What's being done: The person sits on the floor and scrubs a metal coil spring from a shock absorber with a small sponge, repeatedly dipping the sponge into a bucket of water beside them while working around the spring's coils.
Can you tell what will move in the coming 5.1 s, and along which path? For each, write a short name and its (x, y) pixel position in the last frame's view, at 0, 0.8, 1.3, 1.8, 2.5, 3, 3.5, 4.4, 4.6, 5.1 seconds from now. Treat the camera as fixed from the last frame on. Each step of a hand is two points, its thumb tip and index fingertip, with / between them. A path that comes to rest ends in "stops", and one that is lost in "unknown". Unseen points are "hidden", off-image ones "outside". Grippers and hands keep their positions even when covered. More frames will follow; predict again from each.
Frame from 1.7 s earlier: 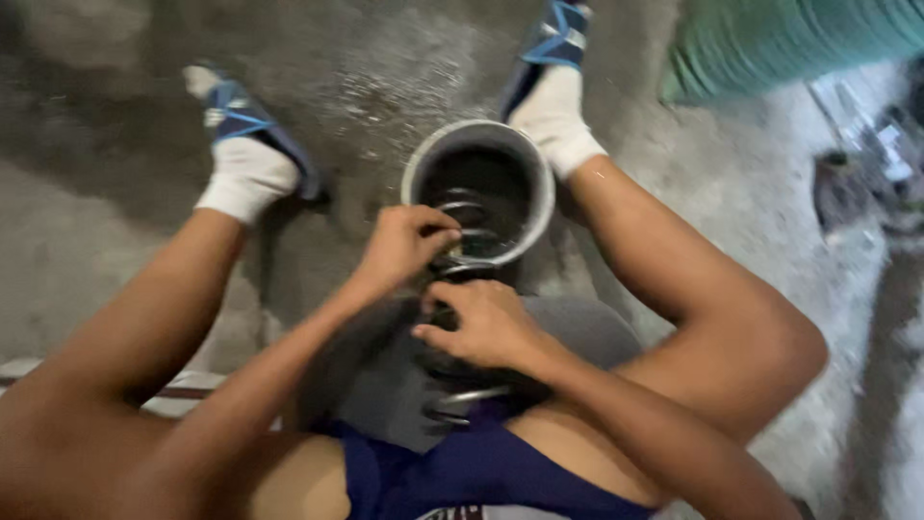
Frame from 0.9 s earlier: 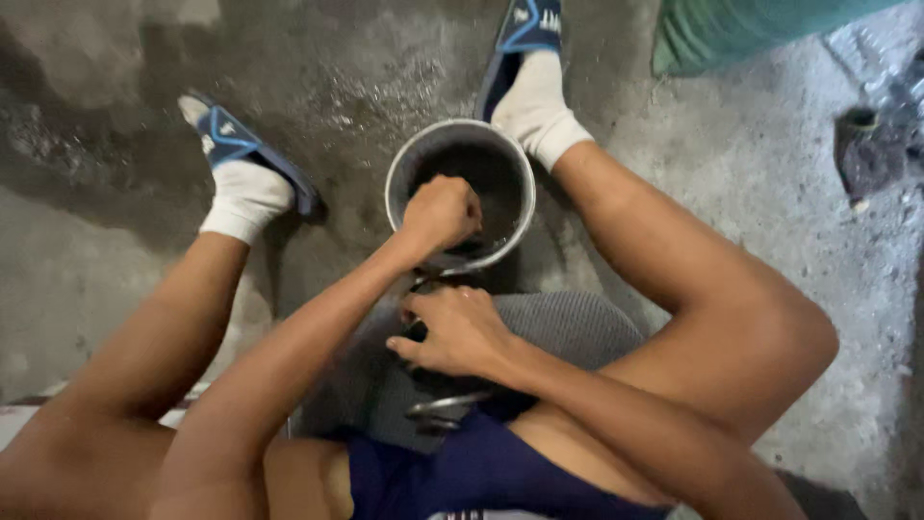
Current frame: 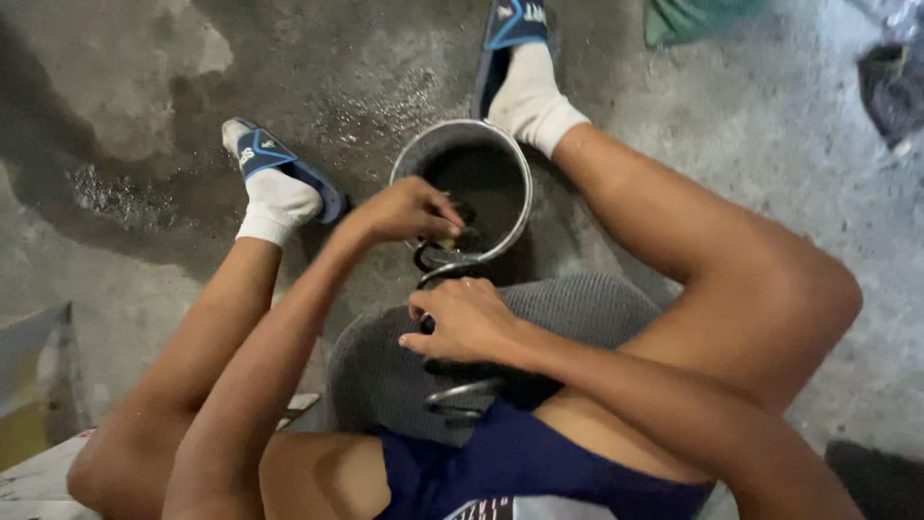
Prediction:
metal coil spring: (455, 312) (456, 307) (456, 314) (454, 313) (446, 314) (444, 309) stops
small yellow-green sponge: (449, 240) (463, 244) (472, 247) (474, 243) (478, 237) hidden hidden (472, 240) (467, 240) (455, 239)
left hand: (456, 232)/(458, 225) (483, 241)/(486, 230) (478, 234)/(476, 227) (475, 224)/(476, 221) (483, 227)/(467, 237) (490, 230)/(469, 226) (490, 229)/(465, 232) (478, 226)/(462, 234) (478, 233)/(466, 230) (483, 234)/(470, 240)
right hand: (405, 345)/(419, 318) (406, 349)/(432, 330) (404, 352)/(423, 327) (400, 353)/(411, 316) (397, 353)/(419, 321) (398, 354)/(418, 328) (390, 347)/(414, 317) (385, 347)/(422, 327) (380, 344)/(396, 318) (388, 341)/(416, 319)

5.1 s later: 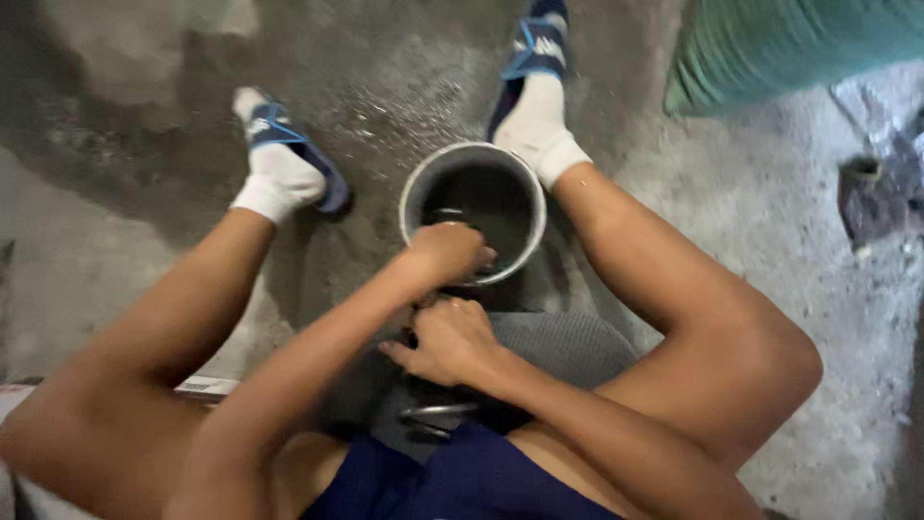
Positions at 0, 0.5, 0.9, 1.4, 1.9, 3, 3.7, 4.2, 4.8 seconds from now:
metal coil spring: (442, 324) (440, 327) (441, 321) (440, 326) (440, 325) (428, 314) (455, 310) stops
small yellow-green sponge: (463, 260) (452, 258) hidden hidden hidden hidden (484, 227) (481, 221) (466, 225)
left hand: (490, 260)/(474, 261) (450, 250)/(458, 239) (493, 259)/(479, 258) (514, 204)/(523, 196) (513, 226)/(520, 219) (410, 217)/(408, 197) (442, 276)/(441, 271) (449, 285)/(447, 266) (444, 289)/(443, 268)
right hand: (386, 353)/(414, 333) (386, 350)/(411, 337) (392, 357)/(410, 340) (384, 350)/(412, 334) (385, 347)/(400, 327) (502, 188)/(495, 174) (479, 225)/(469, 223) (479, 232)/(477, 226) (477, 233)/(487, 233)

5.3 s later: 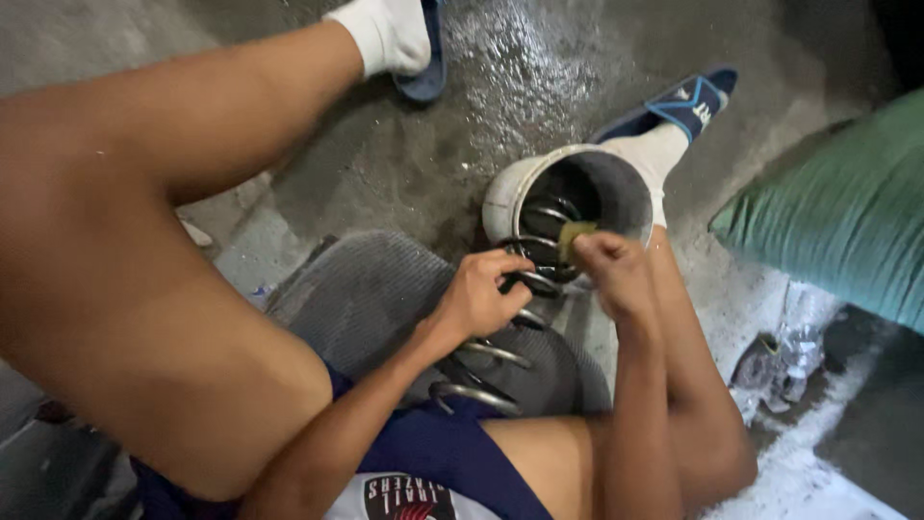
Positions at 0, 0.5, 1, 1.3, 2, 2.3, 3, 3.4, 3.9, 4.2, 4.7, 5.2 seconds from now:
small yellow-green sponge: (575, 238) (564, 259) (541, 246) (540, 260) (560, 268) (540, 253) (541, 256) (569, 260) (548, 250) (564, 246) (564, 245) (557, 254)
right hand: (586, 239)/(580, 246) (580, 253)/(575, 239) (558, 246)/(555, 246) (557, 250)/(555, 248) (550, 256)/(548, 252) (549, 245)/(560, 251) (560, 251)/(577, 261) (572, 251)/(570, 251) (558, 247)/(565, 246) (546, 247)/(551, 248) (551, 240)/(559, 242) (549, 252)/(547, 243)

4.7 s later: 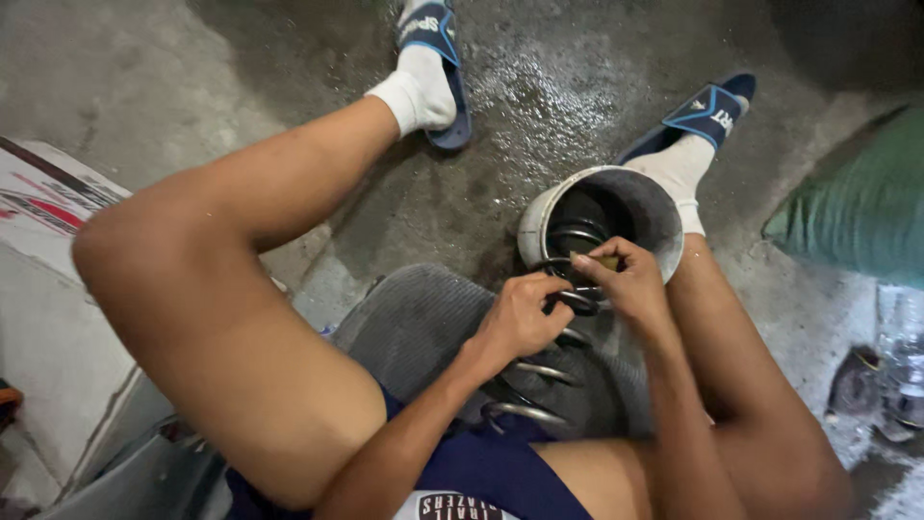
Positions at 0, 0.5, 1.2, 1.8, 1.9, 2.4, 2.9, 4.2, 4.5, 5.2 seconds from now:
small yellow-green sponge: (602, 263) (595, 272) hidden hidden hidden (564, 259) (562, 267) (581, 276) (579, 272) (555, 279)
left hand: (562, 306)/(568, 287) (563, 308)/(567, 289) (557, 307)/(554, 289) outside/(417, 35) outside/(405, 51) (424, 167)/(451, 196) (561, 299)/(550, 294) (547, 309)/(542, 302) (545, 306)/(540, 301) (545, 300)/(541, 293)
right hand: (588, 259)/(596, 260) (587, 270)/(584, 262) (575, 263)/(578, 262) (567, 262)/(573, 260) (566, 264)/(572, 268) (567, 251)/(566, 254) (572, 267)/(567, 255) (566, 279)/(569, 266) (567, 274)/(568, 257) (561, 282)/(555, 264)

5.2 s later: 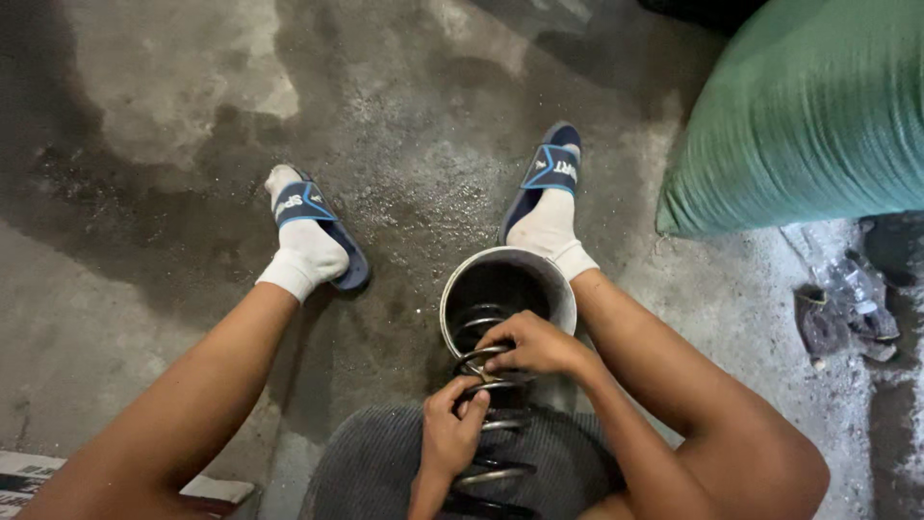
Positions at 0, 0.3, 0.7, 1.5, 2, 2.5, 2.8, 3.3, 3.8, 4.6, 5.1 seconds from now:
small yellow-green sponge: (487, 368) (499, 360) (496, 349) (508, 357) (494, 362) (488, 369) (502, 364) (524, 294) (514, 312) (498, 344) (471, 339)
right hand: (492, 370)/(482, 354) (491, 354)/(486, 343) (485, 347)/(488, 346) (495, 349)/(498, 344) (497, 355)/(501, 346) (499, 364)/(495, 351) (502, 361)/(501, 351) (520, 294)/(521, 289) (531, 295)/(532, 289) (498, 347)/(492, 335) (476, 359)/(470, 342)

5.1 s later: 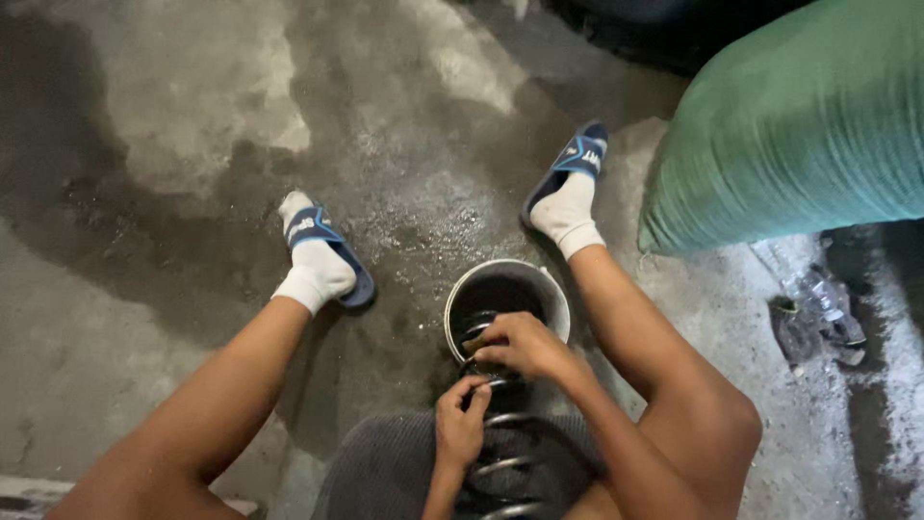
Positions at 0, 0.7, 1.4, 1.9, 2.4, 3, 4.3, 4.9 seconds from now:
metal coil spring: (498, 416) (500, 418) (499, 417) (495, 402) (498, 367) (500, 347) (497, 364) (501, 389)
small yellow-green sponge: (475, 345) (480, 353) (477, 342) (482, 349) (485, 351) (497, 359) (491, 352) (472, 350)
left hand: (485, 387)/(487, 386) (471, 359)/(472, 363) (402, 289)/(403, 297) (382, 267)/(382, 277) (357, 249)/(357, 260) (344, 255)/(341, 266) (340, 246)/(338, 258) (359, 249)/(356, 262)
right hand: (481, 363)/(474, 348) (484, 361)/(480, 354) (484, 356)/(489, 339) (492, 356)/(487, 342) (500, 360)/(495, 347) (512, 210)/(515, 196) (504, 336)/(505, 320) (489, 351)/(500, 345)

